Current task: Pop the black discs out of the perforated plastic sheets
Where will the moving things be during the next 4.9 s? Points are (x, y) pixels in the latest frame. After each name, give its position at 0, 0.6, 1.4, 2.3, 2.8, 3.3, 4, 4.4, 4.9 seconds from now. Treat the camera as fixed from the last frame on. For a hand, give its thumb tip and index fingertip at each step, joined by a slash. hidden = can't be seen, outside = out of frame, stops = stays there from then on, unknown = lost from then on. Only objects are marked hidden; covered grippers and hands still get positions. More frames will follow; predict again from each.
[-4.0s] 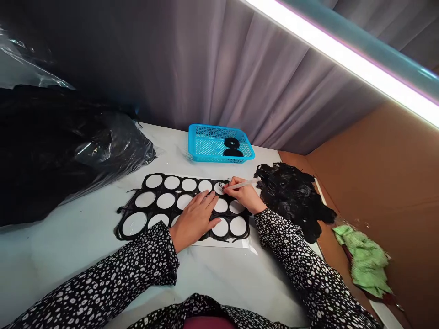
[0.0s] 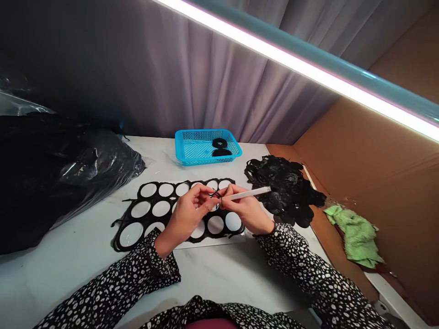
white pen-like picking tool: (247, 194) (246, 195) (240, 207) (250, 206) (254, 202) (234, 207) (224, 222) (239, 195) (250, 190)
bunch of thin black rings: (216, 197) (216, 202) (217, 210) (224, 214) (230, 203) (217, 204) (212, 204) (220, 196) (226, 199)
left hand: (218, 199)/(214, 195) (211, 195)/(212, 184) (214, 199)/(214, 192) (221, 201)/(218, 207) (218, 205)/(218, 201) (208, 234)/(214, 214) (208, 234)/(211, 215) (206, 233)/(211, 216) (205, 233)/(211, 217)
right hand: (219, 201)/(228, 204) (225, 202)/(235, 203) (226, 214)/(233, 213) (237, 214)/(242, 214) (241, 202)/(247, 205) (213, 211)/(220, 214) (211, 215)/(215, 220) (223, 195)/(228, 200) (229, 195)/(238, 197)

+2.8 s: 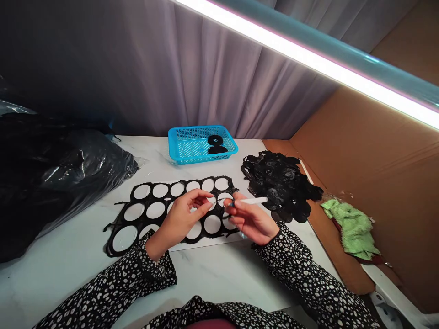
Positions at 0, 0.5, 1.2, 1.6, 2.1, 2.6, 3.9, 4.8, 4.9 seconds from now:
white pen-like picking tool: (250, 201) (230, 207) (221, 222) (235, 194) (246, 188) (228, 196) (234, 232) (226, 219) (219, 230)
bunch of thin black rings: (225, 204) (212, 204) (208, 205) (216, 195) (222, 199) (209, 205) (216, 224) (208, 225) (198, 233)
left hand: (213, 206)/(213, 202) (205, 235)/(210, 215) (205, 235)/(207, 216) (203, 234)/(207, 217) (201, 234)/(207, 217) (200, 234)/(207, 218) (206, 258)/(212, 241) (193, 267)/(196, 244) (193, 269)/(195, 246)
right hand: (237, 202)/(243, 204) (209, 212)/(217, 214) (207, 216)/(211, 221) (219, 195)/(224, 199) (225, 195)/(234, 196) (210, 203)/(219, 204) (216, 237)/(222, 240) (208, 225)/(216, 229) (200, 239)/(209, 241)

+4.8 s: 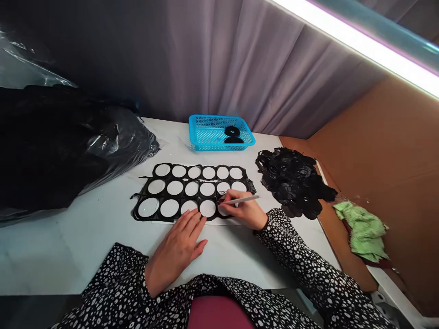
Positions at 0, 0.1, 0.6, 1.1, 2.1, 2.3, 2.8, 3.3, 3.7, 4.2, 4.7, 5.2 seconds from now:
white pen-like picking tool: (240, 200) (232, 210) (227, 215) (245, 174) (221, 209) (233, 175) (232, 162) (249, 158) (260, 166) (257, 178) stops
bunch of thin black rings: (222, 204) (213, 209) (209, 211) (236, 166) (206, 191) (222, 170) (218, 169) (224, 172) (235, 177) (233, 184) (234, 187) (232, 188)
left hand: (206, 238)/(210, 219) (205, 239)/(208, 221) (204, 240)/(207, 224) (200, 241)/(208, 225) (208, 220)/(208, 204) (206, 220)/(208, 204) (211, 196)/(212, 188) (214, 200)/(220, 190) (218, 190)/(221, 185) (222, 189)/(224, 176) (228, 187)/(226, 177) (227, 190)/(226, 178)
right hand: (222, 204)/(230, 208) (213, 214)/(222, 218) (211, 221)/(217, 223) (235, 175)/(234, 179) (206, 201)/(211, 205) (226, 172)/(227, 175) (218, 166)/(225, 169) (228, 166)/(237, 169) (244, 168)/(251, 172) (245, 178)/(248, 181) (244, 181)/(251, 187) (244, 182)/(250, 187)

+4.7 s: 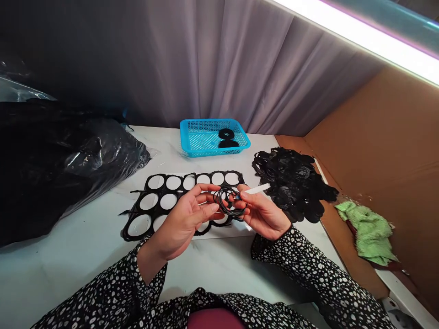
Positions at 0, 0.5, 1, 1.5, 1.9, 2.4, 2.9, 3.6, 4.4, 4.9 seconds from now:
white pen-like picking tool: (253, 191) (252, 191) (249, 193) (248, 195) (245, 197) (242, 200) (243, 202) (245, 213) (260, 184) (222, 178)
bunch of thin black rings: (229, 201) (228, 202) (226, 203) (225, 206) (224, 209) (223, 211) (223, 211) (225, 215) (233, 188) (209, 178)
left hand: (222, 204)/(221, 191) (222, 206)/(220, 192) (219, 202)/(220, 193) (220, 202)/(220, 194) (223, 206)/(222, 196) (221, 204)/(215, 205) (215, 206)/(211, 204) (218, 216)/(216, 207) (209, 217)/(214, 204) (203, 211)/(199, 190)
right hand: (240, 194)/(248, 199) (240, 195)/(247, 199) (237, 197)/(244, 200) (236, 198)/(243, 201) (233, 201)/(240, 204) (231, 205)/(238, 208) (234, 207)/(239, 209) (251, 212)/(250, 216) (244, 186)/(249, 191) (203, 184)/(210, 185)

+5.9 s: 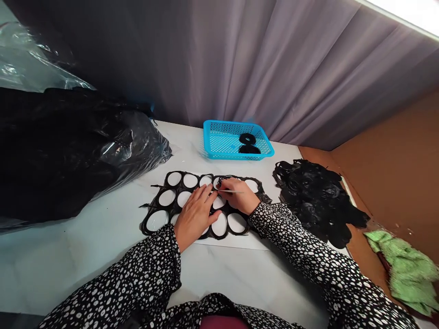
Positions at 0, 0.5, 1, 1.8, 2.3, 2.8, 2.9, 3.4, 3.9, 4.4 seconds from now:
white pen-like picking tool: (228, 191) (237, 179) (238, 179) (235, 182) (248, 175) (272, 185) (270, 190) (273, 195) (271, 195) (267, 197)
bunch of thin black rings: (219, 183) (222, 182) (221, 183) (221, 184) (243, 166) (236, 190) (236, 198) (243, 205) stops
left hand: (219, 210)/(219, 194) (217, 210)/(217, 194) (219, 209)/(219, 192) (219, 208)/(219, 192) (218, 209)/(218, 192) (226, 200)/(227, 183) (229, 199)/(229, 187) (228, 201)/(228, 188) (229, 203)/(226, 185) (228, 203)/(222, 187)
right hand: (219, 191)/(222, 194) (221, 188)/(226, 191) (223, 189)/(227, 191) (220, 187)/(224, 191) (244, 171)/(241, 173) (247, 186)/(254, 191) (246, 194)/(253, 198) (252, 195)/(257, 200) (251, 194)/(254, 200) (248, 197)/(254, 202)

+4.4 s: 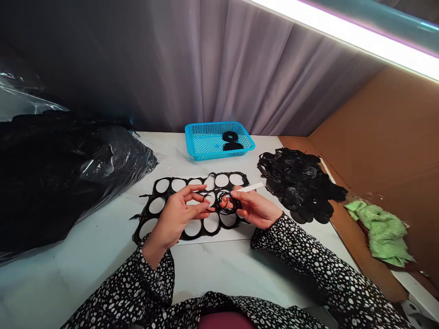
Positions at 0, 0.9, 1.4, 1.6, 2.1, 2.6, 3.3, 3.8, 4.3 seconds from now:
white pen-like picking tool: (248, 189) (236, 204) (209, 178) (207, 181) (200, 197) (241, 159) (240, 180) (208, 201) (207, 204)
bunch of thin black rings: (225, 202) (214, 221) (200, 178) (199, 179) (198, 181) (228, 163) (222, 185) (193, 203) (193, 203)
left hand: (211, 201)/(207, 187) (203, 210)/(203, 199) (194, 212)/(191, 197) (194, 213)/(191, 197) (194, 213)/(191, 198) (193, 213)/(190, 197) (188, 231)/(190, 215) (190, 235)/(191, 217) (189, 235)/(191, 217)
right hand: (230, 192)/(237, 196) (227, 207)/(233, 208) (193, 189)/(196, 190) (193, 191)/(195, 193) (191, 197)/(194, 201) (228, 159)/(231, 163) (220, 177)/(227, 180) (190, 211)/(195, 214) (190, 212)/(196, 216)

